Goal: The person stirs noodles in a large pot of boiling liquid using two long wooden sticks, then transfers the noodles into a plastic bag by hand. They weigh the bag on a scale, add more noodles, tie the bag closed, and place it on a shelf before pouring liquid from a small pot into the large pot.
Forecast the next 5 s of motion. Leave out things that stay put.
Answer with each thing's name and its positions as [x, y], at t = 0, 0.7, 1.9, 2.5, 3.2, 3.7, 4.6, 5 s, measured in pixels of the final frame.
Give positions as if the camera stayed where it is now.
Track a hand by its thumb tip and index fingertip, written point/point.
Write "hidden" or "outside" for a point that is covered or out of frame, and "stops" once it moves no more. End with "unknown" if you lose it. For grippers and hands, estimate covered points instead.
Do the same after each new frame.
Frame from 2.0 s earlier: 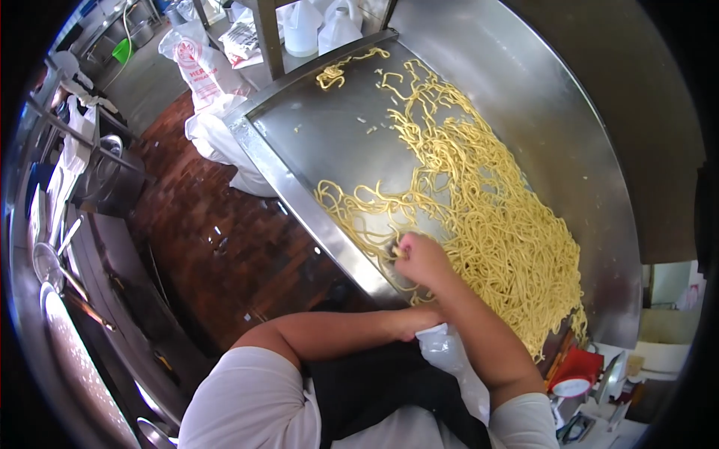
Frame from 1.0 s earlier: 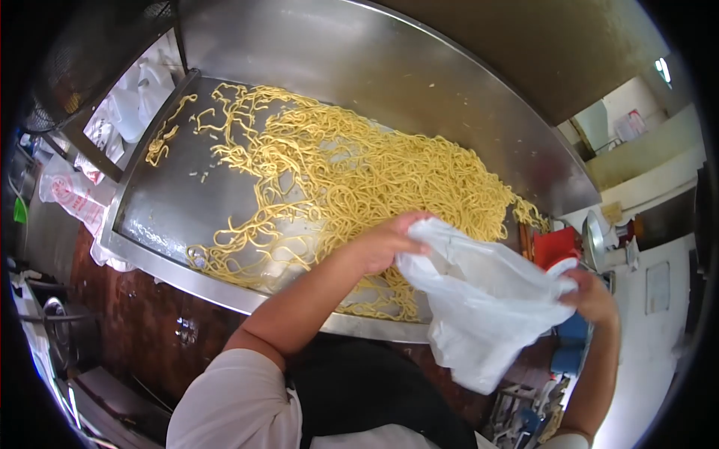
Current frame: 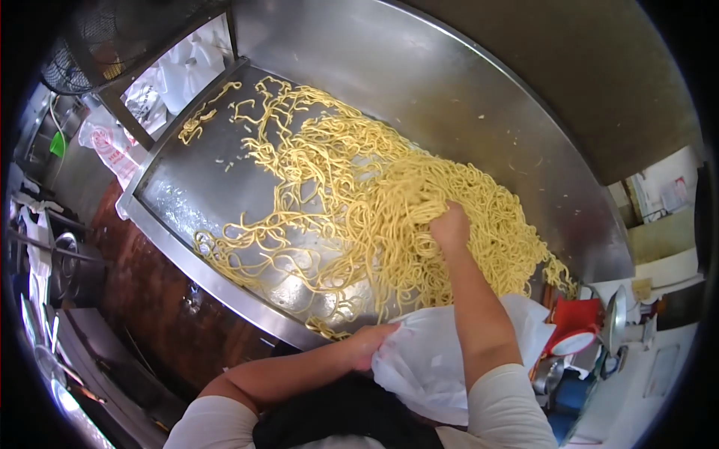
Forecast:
white plastic bag: [433, 361] [433, 331] [360, 330] [356, 345] [288, 279] [313, 271] [332, 248] [348, 299]
bunch of yellow noodles: [410, 213] [429, 183] [382, 238] [394, 281] [364, 272] [424, 248] [408, 311] [432, 289]
left hand: [402, 324]/[417, 336] [355, 245]/[374, 246] [321, 245]/[330, 246] [366, 263]/[364, 259] [248, 285]/[248, 279] [321, 307]/[339, 307] [415, 294]/[420, 263] [410, 285]/[417, 256]
right hand: [429, 216]/[442, 205] [438, 224]/[439, 198] [362, 254]/[373, 240] [402, 289]/[409, 273] [417, 224]/[414, 188] [494, 170]/[494, 161] [448, 323]/[446, 302] [510, 264]/[511, 256]

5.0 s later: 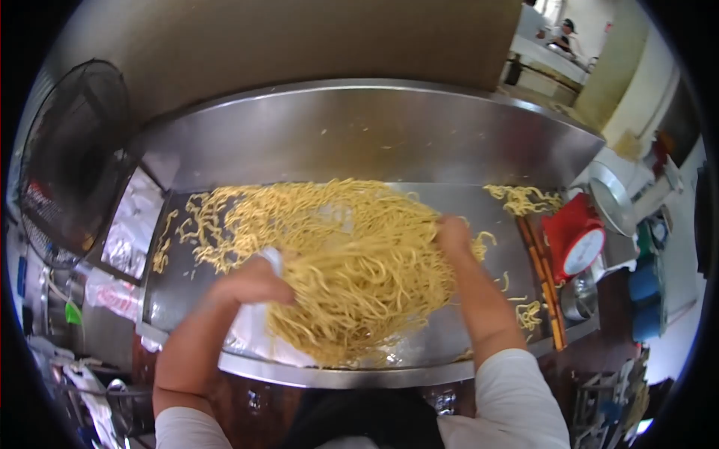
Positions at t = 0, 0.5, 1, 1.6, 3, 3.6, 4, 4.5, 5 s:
white plastic bag: [258, 326] [256, 352] [252, 361] [257, 360] [276, 306] [296, 367] [291, 368] [287, 365] [228, 340]
bunch of yellow noodles: [354, 292] [311, 304] [303, 308] [278, 318] [366, 294] [317, 308] [312, 312] [308, 316] [309, 294]
left hand: [286, 298]/[292, 275] [215, 314]/[224, 301] [214, 340]/[224, 327] [218, 322]/[219, 303] [348, 316]/[366, 281] [249, 344]/[251, 326] [261, 348]/[257, 334] [256, 340]/[249, 314] [203, 284]/[244, 263]
right hand: [445, 226]/[443, 219] [426, 247]/[419, 223] [450, 215]/[452, 204] [298, 295]/[303, 259] [390, 246]/[389, 233] [496, 183]/[499, 177] [319, 236]/[315, 221] [284, 289]/[305, 282] [237, 330]/[229, 303]

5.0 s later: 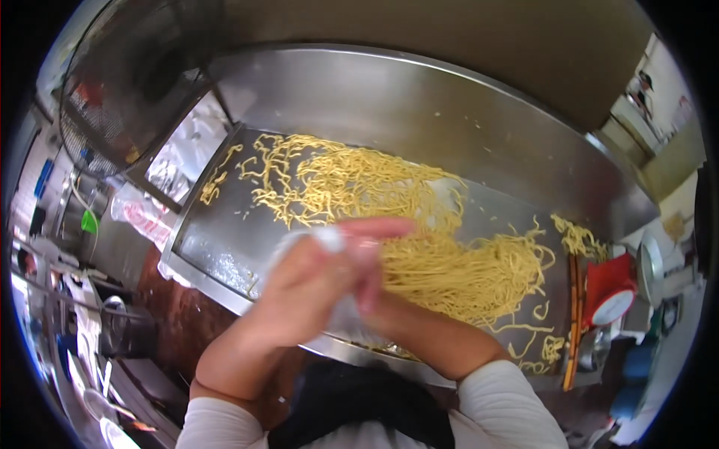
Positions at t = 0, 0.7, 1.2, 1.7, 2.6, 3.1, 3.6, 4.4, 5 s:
white plastic bag: [343, 314] [335, 265] [309, 314] [316, 322] [284, 299] [325, 266] [326, 287] [317, 304] [301, 292]
bunch of yellow noodles: [410, 275] [416, 300] [366, 276] [337, 278] [306, 264] [384, 290] [375, 277] [315, 279] [305, 284]
left hand: [372, 249]/[401, 232] [422, 302]/[422, 288] [274, 268]/[282, 255] [285, 271]/[286, 259] [219, 248]/[253, 219] [403, 312]/[409, 290] [335, 277]/[352, 263] [264, 270]/[261, 271] [259, 260]/[265, 237]
right hand: [310, 294]/[306, 262] [447, 270]/[445, 254] [546, 243]/[552, 232] [397, 318]/[391, 267] [289, 282]/[280, 261] [438, 307]/[444, 278] [519, 259]/[524, 248] [364, 222]/[372, 206] [337, 346]/[360, 283]

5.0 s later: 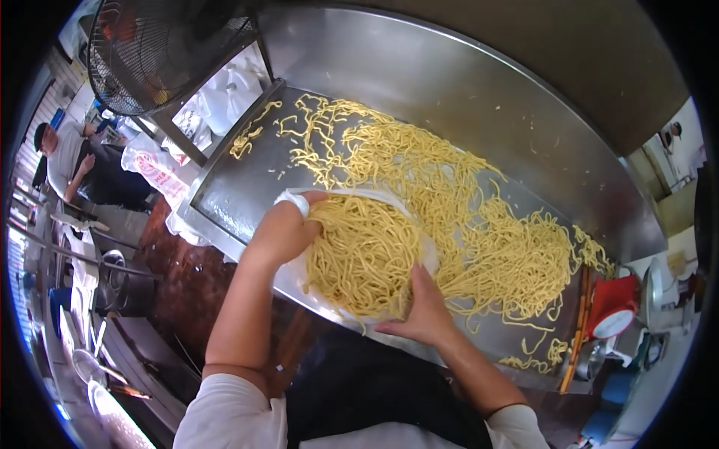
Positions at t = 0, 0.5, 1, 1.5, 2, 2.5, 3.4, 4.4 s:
white plastic bag: [354, 264] [358, 259] [368, 254] [361, 261] [358, 253] [357, 250] [383, 254] [397, 253]
bunch of yellow noodles: [359, 256] [366, 249] [405, 262] [369, 259] [359, 251] [357, 250] [393, 245] [406, 261]
left hand: [313, 224]/[321, 200] [275, 207]/[308, 180] [429, 255]/[447, 212] [337, 263]/[333, 249] [320, 233]/[307, 230] [316, 227]/[307, 224] [363, 225]/[371, 225] [397, 210]/[412, 203]
right hand: [383, 323]/[413, 261] [429, 297]/[443, 273] [413, 220]/[429, 197] [508, 267]/[509, 253] [567, 237]/[567, 233] [565, 261]/[561, 263] [324, 256]/[320, 234] [443, 308]/[457, 296]

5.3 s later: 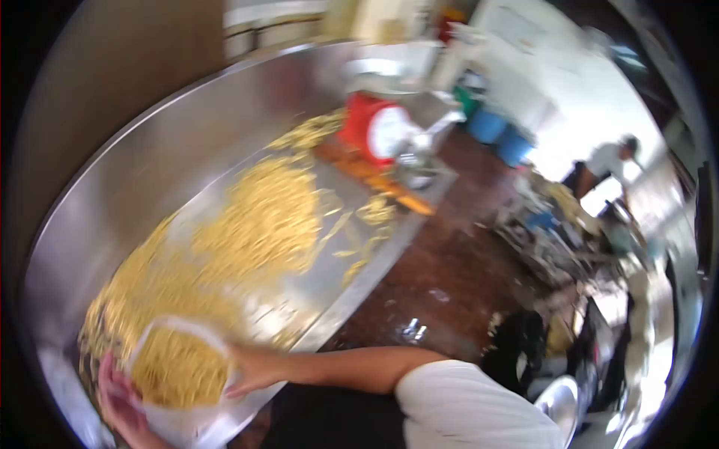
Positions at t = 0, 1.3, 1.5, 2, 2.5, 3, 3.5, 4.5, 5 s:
bunch of yellow noodles: [180, 368] [174, 364] [175, 367] [171, 375] [163, 373] stops
left hand: [99, 376]/[110, 354] [132, 385]/[130, 371] [132, 388]/[122, 366] [134, 418]/[123, 415] [436, 310]/[420, 293] [458, 246]/[447, 243] [484, 206]/[472, 207] [494, 185]/[484, 189] [497, 189]/[484, 192]
right hand: [231, 390]/[226, 338] [219, 403]/[224, 383] [233, 387]/[240, 385] [242, 365]/[222, 345] [455, 260]/[446, 258] [478, 239]/[475, 237] [494, 213]/[492, 215] [492, 200]/[491, 203] [491, 195]/[491, 197]

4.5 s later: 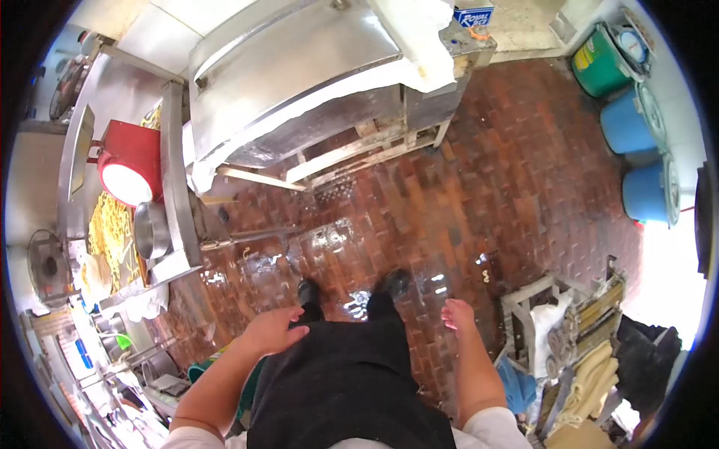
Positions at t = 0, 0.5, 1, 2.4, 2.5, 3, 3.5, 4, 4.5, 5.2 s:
white plastic bag: [95, 278] [95, 278] [95, 278] [95, 278] [96, 278] [86, 277] [67, 288] [33, 243] [39, 180] [37, 194]
bunch of yellow noodles: [86, 278] [86, 278] [86, 278] [88, 280] [88, 279] [81, 282] [61, 289] [30, 259] [37, 196] [38, 203]
left hand: [304, 330]/[298, 311] [241, 347]/[239, 325] [183, 376]/[184, 364] [76, 288]/[77, 288] [72, 291]/[75, 290] [73, 285]/[74, 283] [41, 293]/[44, 287] unknown
right hand: [448, 299]/[444, 300] [443, 293]/[444, 295] [261, 304]/[269, 301] [90, 277]/[91, 265] [96, 272]/[98, 262] [73, 295]/[72, 288] [100, 291]/[108, 283] [50, 259]/[56, 239] [42, 190]/[55, 170] [40, 205]/[55, 175]

